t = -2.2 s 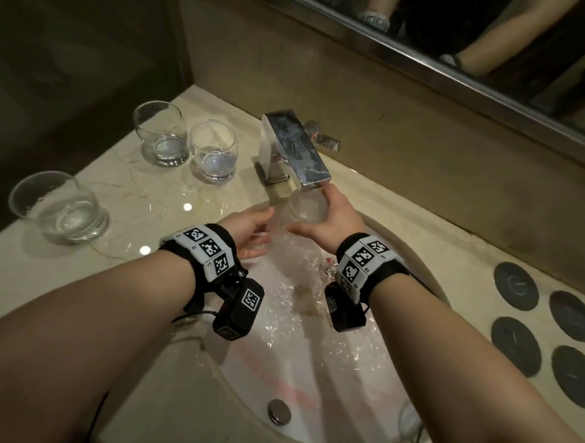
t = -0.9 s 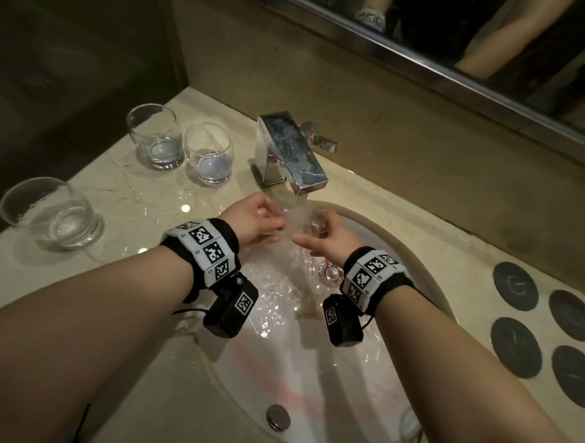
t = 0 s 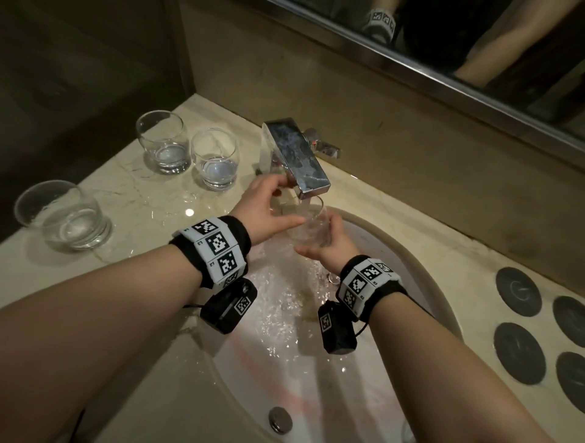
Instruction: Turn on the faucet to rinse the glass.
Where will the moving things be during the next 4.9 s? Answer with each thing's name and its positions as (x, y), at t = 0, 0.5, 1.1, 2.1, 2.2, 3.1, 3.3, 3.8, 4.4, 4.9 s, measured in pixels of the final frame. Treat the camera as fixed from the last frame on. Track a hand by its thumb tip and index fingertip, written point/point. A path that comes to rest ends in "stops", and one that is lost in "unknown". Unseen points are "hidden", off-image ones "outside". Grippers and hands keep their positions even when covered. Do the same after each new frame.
clear drinking glass: (306, 220) (300, 221) (336, 249) (133, 252) stops
clear drinking glass: (215, 159) (215, 159) (215, 159) (215, 159) (215, 159) (215, 159) (215, 159) (217, 157) (224, 166) (311, 243)
left hand: (304, 216)/(291, 180) (294, 235)/(282, 195) (284, 257)/(275, 235) (132, 267)/(125, 266) (131, 269)/(128, 267) (121, 233)/(129, 205) (121, 208)/(128, 182) (135, 156)/(140, 139) (168, 152)/(172, 135) (244, 220)/(244, 205)
right hand: (295, 249)/(316, 218) (295, 250)/(312, 216) (343, 270)/(322, 237) (191, 267)/(227, 230) (192, 276)/(225, 246) (199, 251)/(230, 225) (201, 197)/(250, 171) (198, 170)/(239, 137) (205, 185)/(243, 144) (290, 255)/(321, 213)

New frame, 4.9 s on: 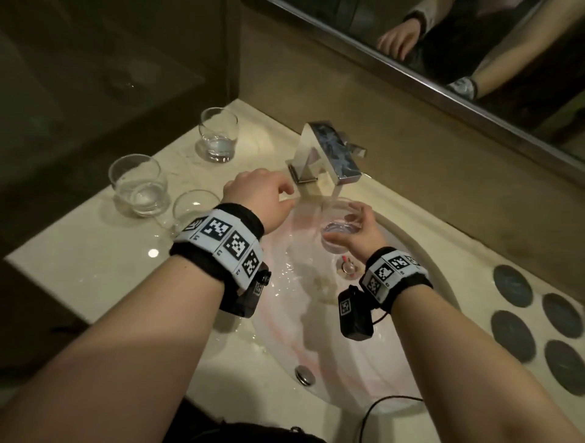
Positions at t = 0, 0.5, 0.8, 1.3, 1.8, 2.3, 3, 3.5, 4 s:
clear drinking glass: (340, 225) (332, 207) (332, 204) (346, 214) (354, 225) (339, 205) (337, 205) (338, 205) (362, 223)
left hand: (295, 195)/(292, 185) (310, 211)/(309, 196) (317, 209)/(319, 192) (335, 221)/(333, 219) (346, 221)/(345, 229) (328, 214)/(315, 193) (317, 216)/(305, 201) (315, 212)/(305, 197) (317, 210)/(309, 197)
right hand: (323, 234)/(347, 202) (319, 226)/(339, 194) (316, 226)/(334, 193) (336, 235)/(346, 196) (358, 239)/(346, 199) (324, 220)/(349, 188) (321, 220)/(345, 184) (324, 221)/(347, 185) (365, 231)/(346, 190)

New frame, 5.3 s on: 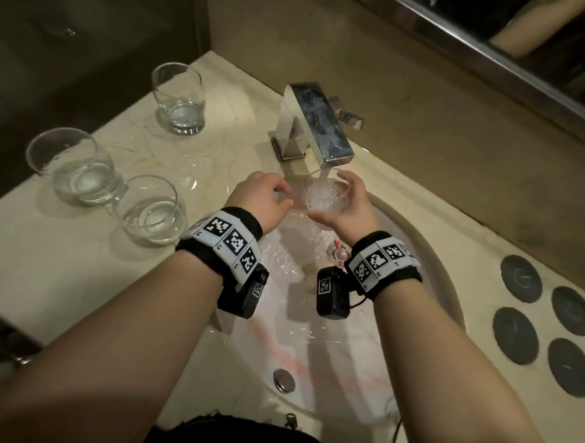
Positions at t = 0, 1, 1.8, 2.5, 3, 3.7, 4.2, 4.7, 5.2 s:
clear drinking glass: (327, 193) (327, 206) (333, 211) (324, 186) (323, 188) (322, 184) (319, 195) (321, 190) (317, 194)
left hand: (289, 196)/(287, 187) (285, 190)/(283, 186) (322, 220)/(326, 215) (314, 181)/(319, 179) (321, 195)/(320, 181) (318, 188)/(320, 175) (327, 203)/(330, 186) (318, 194)/(318, 177) (323, 190)/(322, 177)
right hand: (308, 212)/(337, 173) (309, 229)/(335, 181) (312, 237)/(335, 183) (335, 180)/(339, 167) (329, 186)/(333, 173) (325, 189)/(335, 163) (339, 170)/(307, 201) (320, 193)/(327, 172) (335, 170)/(325, 185)

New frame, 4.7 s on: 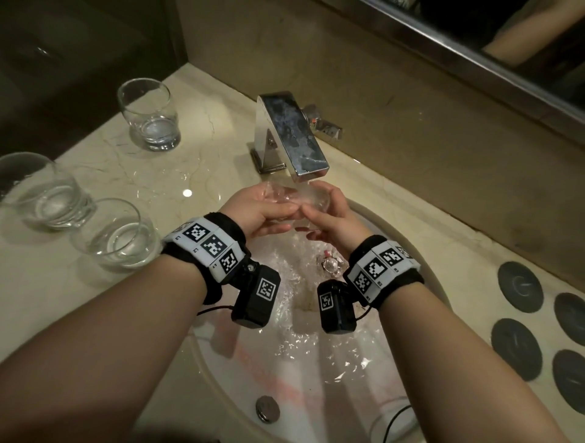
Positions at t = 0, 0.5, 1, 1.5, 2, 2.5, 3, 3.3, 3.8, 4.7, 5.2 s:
clear drinking glass: (300, 203) (297, 207) (302, 201) (295, 202) (301, 201) (294, 201) (303, 202) (303, 203) (289, 205) (306, 219) (300, 210)
left hand: (296, 208)/(296, 189) (301, 204)/(300, 190) (295, 202)/(296, 190) (302, 210)/(302, 189) (295, 203)/(292, 192) (301, 208)/(301, 192) (296, 196)/(298, 189) (289, 196)/(292, 193) (263, 197)/(278, 219) (300, 218)/(288, 202) (297, 229)/(275, 183)
right hand: (298, 207)/(308, 184) (315, 181)/(307, 197) (302, 218)/(312, 184) (312, 189)/(307, 197) (299, 215)/(312, 188) (312, 182)/(306, 197) (299, 219)/(314, 188) (299, 204)/(312, 193) (270, 216)/(300, 175) (288, 249)/(312, 211) (284, 241)/(309, 197)

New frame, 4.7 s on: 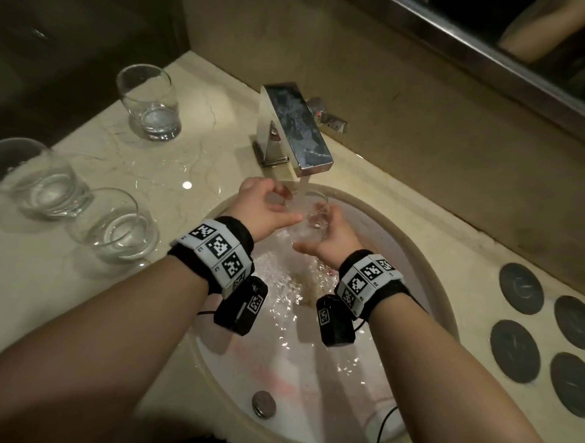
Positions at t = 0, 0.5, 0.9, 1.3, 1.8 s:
clear drinking glass: (307, 215) (302, 205) (308, 212) (345, 227) (348, 243)
left hand: (302, 213)/(290, 196) (298, 224)/(277, 177) (295, 224)/(275, 181) (318, 244)/(300, 203) (313, 242)/(314, 238)
right hand: (288, 244)/(314, 206) (284, 237)/(311, 192) (296, 244)/(320, 195) (360, 250)/(349, 190) (372, 245)/(326, 193)

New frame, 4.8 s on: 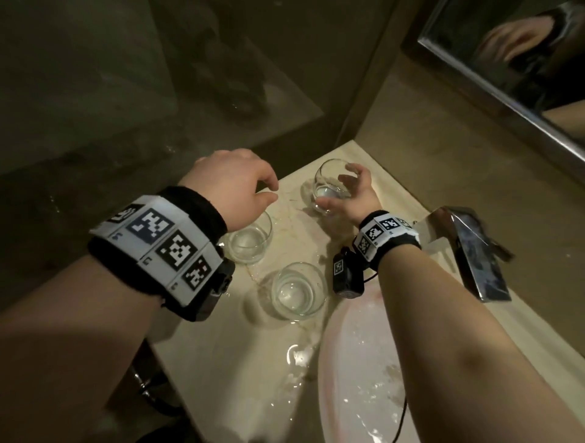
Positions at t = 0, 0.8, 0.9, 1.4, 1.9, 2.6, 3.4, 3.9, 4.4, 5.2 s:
clear drinking glass: (333, 185) (426, 316) (438, 343) (443, 318) (439, 305) (443, 317) (499, 370) (458, 325) (450, 307) (464, 320)
left hand: (280, 189)/(279, 183) (415, 278)/(412, 269) (421, 302)/(418, 292) (411, 311)/(407, 307) (416, 309)/(411, 304) (420, 313)/(416, 307) (425, 343)/(419, 336) (414, 333)/(408, 326) (421, 325)/(415, 322) (417, 327)/(413, 322)
right hand: (319, 201)/(346, 166) (395, 329)/(435, 280) (411, 353)/(449, 307) (421, 333)/(451, 296) (419, 324)/(445, 285) (426, 332)/(452, 292) (491, 376)/(477, 320) (438, 326)/(476, 297) (431, 313)/(463, 283) (439, 330)/(476, 293)

